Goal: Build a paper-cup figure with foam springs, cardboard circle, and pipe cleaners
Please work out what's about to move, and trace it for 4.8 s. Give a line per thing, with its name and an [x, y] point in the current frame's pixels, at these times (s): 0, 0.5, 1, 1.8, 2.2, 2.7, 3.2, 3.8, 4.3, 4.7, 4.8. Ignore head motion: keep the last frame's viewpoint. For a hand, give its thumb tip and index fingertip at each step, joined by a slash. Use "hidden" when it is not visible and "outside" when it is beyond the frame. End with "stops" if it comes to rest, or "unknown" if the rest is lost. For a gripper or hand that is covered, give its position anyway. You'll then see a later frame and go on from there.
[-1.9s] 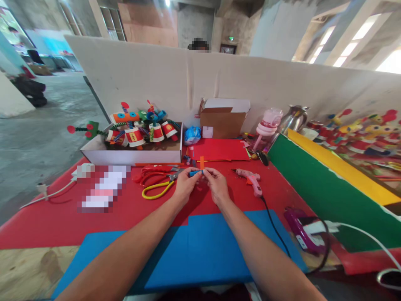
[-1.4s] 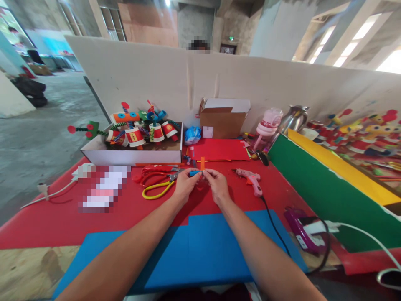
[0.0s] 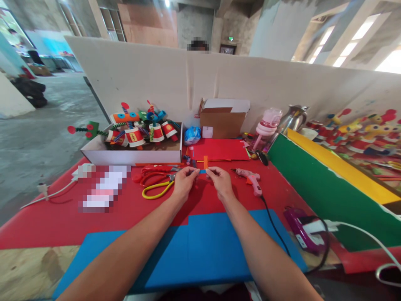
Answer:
right hand: [205, 169]/[206, 170] [210, 165]/[213, 166] [201, 170]/[204, 171] [201, 170]/[203, 168] [202, 169]/[205, 170] [201, 171]/[204, 170] [204, 168]/[206, 171] [202, 171]/[203, 170] stops

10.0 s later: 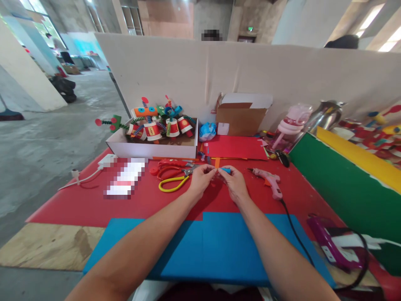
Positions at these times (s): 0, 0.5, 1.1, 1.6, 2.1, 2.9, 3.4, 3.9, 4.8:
right hand: [217, 168]/[220, 169] [226, 161]/[224, 167] [218, 169]/[220, 169] stops

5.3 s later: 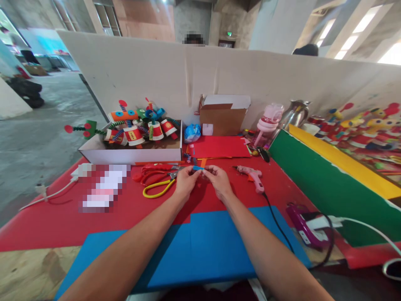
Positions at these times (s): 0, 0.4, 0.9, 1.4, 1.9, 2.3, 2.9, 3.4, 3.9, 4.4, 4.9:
right hand: [201, 170]/[203, 169] [202, 170]/[205, 170] [203, 169]/[206, 170] [203, 169]/[205, 169] [200, 172]/[204, 170] [201, 172]/[204, 169] [203, 169]/[206, 170] [213, 162]/[211, 166] [203, 169]/[204, 168] [205, 167]/[206, 167] [201, 170]/[202, 168]

